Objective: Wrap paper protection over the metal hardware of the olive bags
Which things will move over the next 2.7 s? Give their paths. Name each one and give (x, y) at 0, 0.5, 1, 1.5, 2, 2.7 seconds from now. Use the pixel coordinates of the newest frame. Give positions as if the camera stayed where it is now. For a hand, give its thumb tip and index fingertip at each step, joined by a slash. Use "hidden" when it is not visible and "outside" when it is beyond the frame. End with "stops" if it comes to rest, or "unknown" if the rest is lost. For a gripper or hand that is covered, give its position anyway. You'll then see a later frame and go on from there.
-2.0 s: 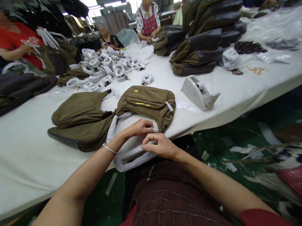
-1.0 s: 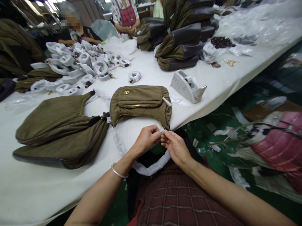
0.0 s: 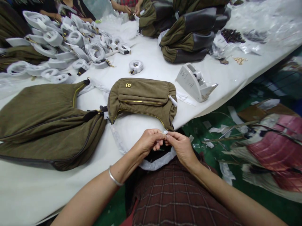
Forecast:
small white paper wrap: (165, 132) (165, 135) (163, 134) (162, 137) (160, 137) (157, 138)
left hand: (166, 137)/(164, 140) (169, 139)/(164, 145) (163, 139)/(164, 143) (159, 140)/(160, 143) (157, 137)/(157, 143) (157, 134)/(157, 145)
right hand: (165, 136)/(164, 135) (164, 137)/(166, 143) (163, 135)/(168, 140) (167, 137)/(162, 130) (161, 133)/(159, 141) (160, 136)/(155, 137)

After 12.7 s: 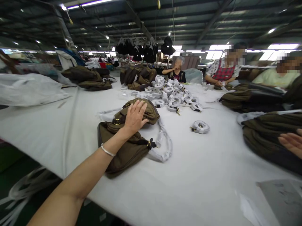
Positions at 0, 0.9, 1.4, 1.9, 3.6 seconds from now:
olive bag with gold logo and white-wrapped strap: (141, 112) (183, 192) (186, 202) (176, 186) (191, 219)
left hand: (146, 121)/(146, 107) (157, 197)/(172, 183) outside (150, 210)/(146, 213) outside
right hand: (292, 128)/(293, 127) outside/(216, 194) outside outside outside

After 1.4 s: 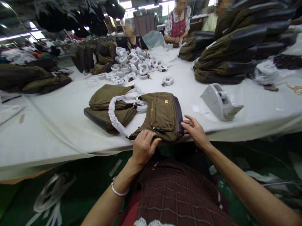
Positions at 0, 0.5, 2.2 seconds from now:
left hand: (159, 139)/(156, 137) (147, 132)/(145, 135) (166, 132)/(165, 127)
right hand: (182, 123)/(184, 116) (188, 126)/(186, 125) (189, 124)/(188, 124)

